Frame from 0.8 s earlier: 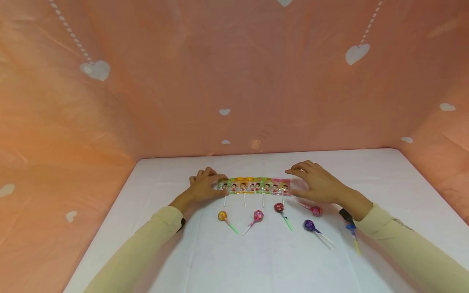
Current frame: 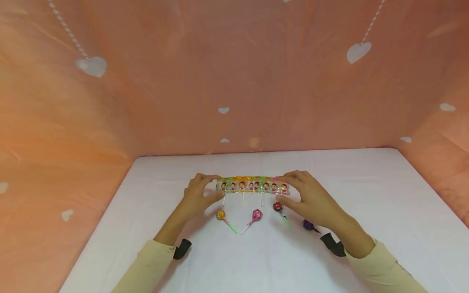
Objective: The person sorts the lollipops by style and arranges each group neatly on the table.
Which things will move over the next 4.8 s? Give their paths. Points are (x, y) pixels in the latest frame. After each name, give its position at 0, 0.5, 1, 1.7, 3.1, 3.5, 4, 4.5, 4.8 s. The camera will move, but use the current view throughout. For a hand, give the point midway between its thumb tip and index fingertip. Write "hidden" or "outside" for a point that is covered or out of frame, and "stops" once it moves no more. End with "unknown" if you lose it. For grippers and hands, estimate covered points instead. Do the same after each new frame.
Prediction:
orange lollipop with green stick: (224, 218) (224, 218) (224, 218) (222, 218) (214, 213) stops
left hand: (220, 186) (220, 207) (221, 216) (218, 215) (211, 210) stops
right hand: (273, 189) (252, 209) (254, 215) (254, 215) (253, 215) (253, 214) (253, 214) (252, 213) (255, 206)

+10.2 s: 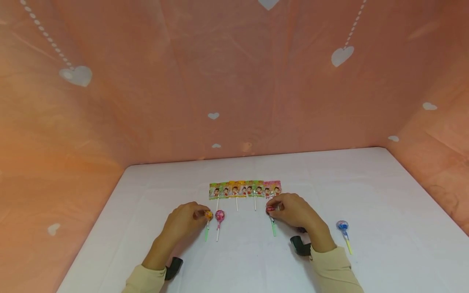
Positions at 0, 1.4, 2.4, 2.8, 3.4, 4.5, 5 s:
dark red lollipop with green stick: (271, 215) (268, 207) (243, 211) (234, 216) (231, 220) stops
right hand: (266, 211) (263, 201) (239, 206) (230, 212) (226, 216) (231, 215) (278, 214)

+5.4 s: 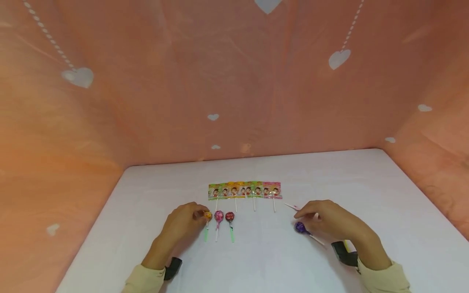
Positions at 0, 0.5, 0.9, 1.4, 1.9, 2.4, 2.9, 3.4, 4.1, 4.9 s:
purple lollipop with white stick: (303, 230) (300, 230) (295, 230) (294, 229) (293, 227) (292, 220) (286, 216) (264, 216) (244, 219) (242, 220)
pink and orange lollipop with white stick: (296, 208) (296, 208) (298, 203) (304, 203) stops
right hand: (297, 221) (296, 227) (291, 226) (291, 226) (289, 226) (289, 215) (283, 211) (261, 211) (242, 215) (239, 217)

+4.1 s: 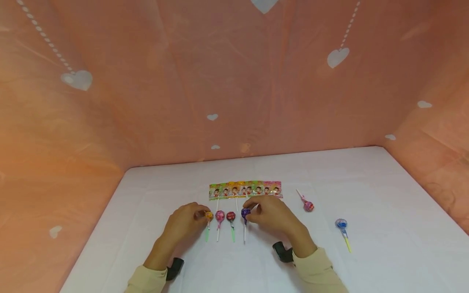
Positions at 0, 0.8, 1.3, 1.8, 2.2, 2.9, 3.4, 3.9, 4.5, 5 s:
pink and orange lollipop with white stick: (306, 203) (306, 203) (306, 203) (306, 203) (306, 203) (305, 202) (306, 207) (306, 207) (303, 205) (291, 206)
right hand: (243, 215) (240, 216) (241, 215) (257, 208) (293, 198) (304, 205) (305, 203) (303, 204) (300, 201) (288, 202)

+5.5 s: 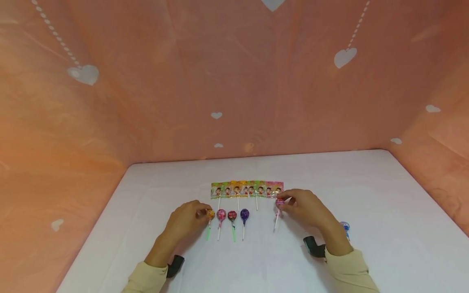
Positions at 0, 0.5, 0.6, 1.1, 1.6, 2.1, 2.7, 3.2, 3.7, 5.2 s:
pink and orange lollipop with white stick: (279, 208) (264, 213) (261, 215) (256, 218) stops
blue lollipop with yellow stick: (346, 229) (346, 229) (346, 229) (346, 229) (346, 229) (346, 229) (346, 229) (346, 229) (344, 226) (338, 217)
right hand: (275, 204) (260, 210) (258, 211) (252, 215) (252, 214) (274, 209) (326, 212) (338, 226) (339, 221) (333, 211)

